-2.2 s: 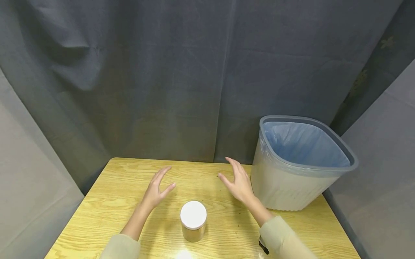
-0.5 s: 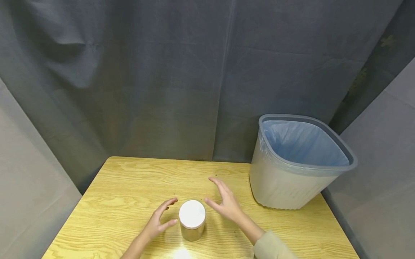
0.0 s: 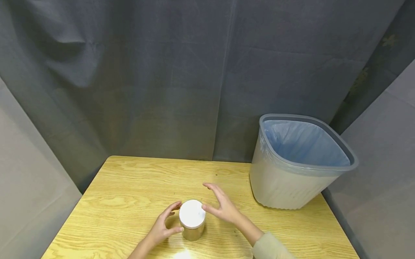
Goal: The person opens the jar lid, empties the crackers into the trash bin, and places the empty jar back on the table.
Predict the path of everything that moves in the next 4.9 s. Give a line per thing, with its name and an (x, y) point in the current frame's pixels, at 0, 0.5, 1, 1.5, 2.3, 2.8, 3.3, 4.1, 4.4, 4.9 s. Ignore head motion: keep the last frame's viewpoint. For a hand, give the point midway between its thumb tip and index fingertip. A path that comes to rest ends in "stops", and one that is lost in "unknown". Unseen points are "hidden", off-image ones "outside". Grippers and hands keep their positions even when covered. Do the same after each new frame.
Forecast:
right hand: (209, 193) (205, 201) (201, 210) (198, 213) stops

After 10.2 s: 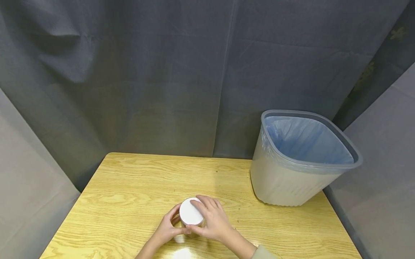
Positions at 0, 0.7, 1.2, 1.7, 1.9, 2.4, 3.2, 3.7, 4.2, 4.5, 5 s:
clear plastic jar of crackers: (193, 226) (193, 226) (193, 226) (193, 226) (193, 226) (193, 225) (193, 220) stops
white round jar lid: (193, 211) (193, 211) (193, 211) (193, 211) (193, 210) (193, 210) (200, 201) (207, 197) (213, 197) (217, 198) (223, 200)
right hand: (195, 211) (195, 211) (196, 211) (196, 211) (196, 210) (197, 210) (204, 202) (210, 198) (216, 199) (220, 199) (225, 201)

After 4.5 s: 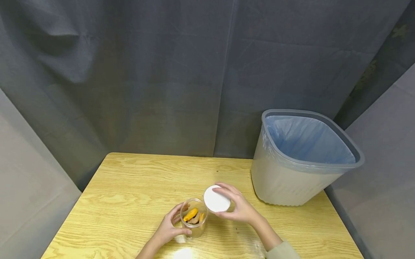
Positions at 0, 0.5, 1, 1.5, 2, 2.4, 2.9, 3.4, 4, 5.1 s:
white round jar lid: (217, 199) (224, 200) (231, 204) (235, 208) (238, 212) (239, 215) (240, 218) stops
right hand: (220, 200) (226, 201) (233, 205) (237, 207) (240, 210) (242, 213) (242, 217) (242, 219) (242, 220) (242, 213)

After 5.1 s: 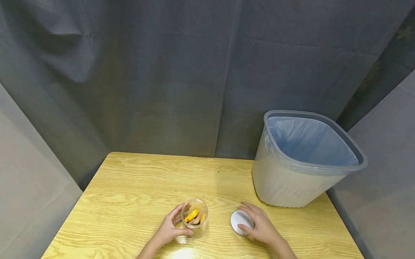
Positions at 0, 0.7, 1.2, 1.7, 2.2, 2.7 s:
right hand: (243, 214) (241, 199) (243, 188) (245, 181) (253, 166) (274, 151)

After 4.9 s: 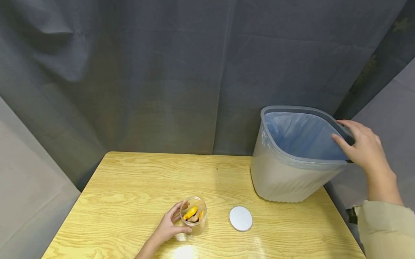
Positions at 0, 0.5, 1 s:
right hand: (338, 128) (347, 127) (353, 128)

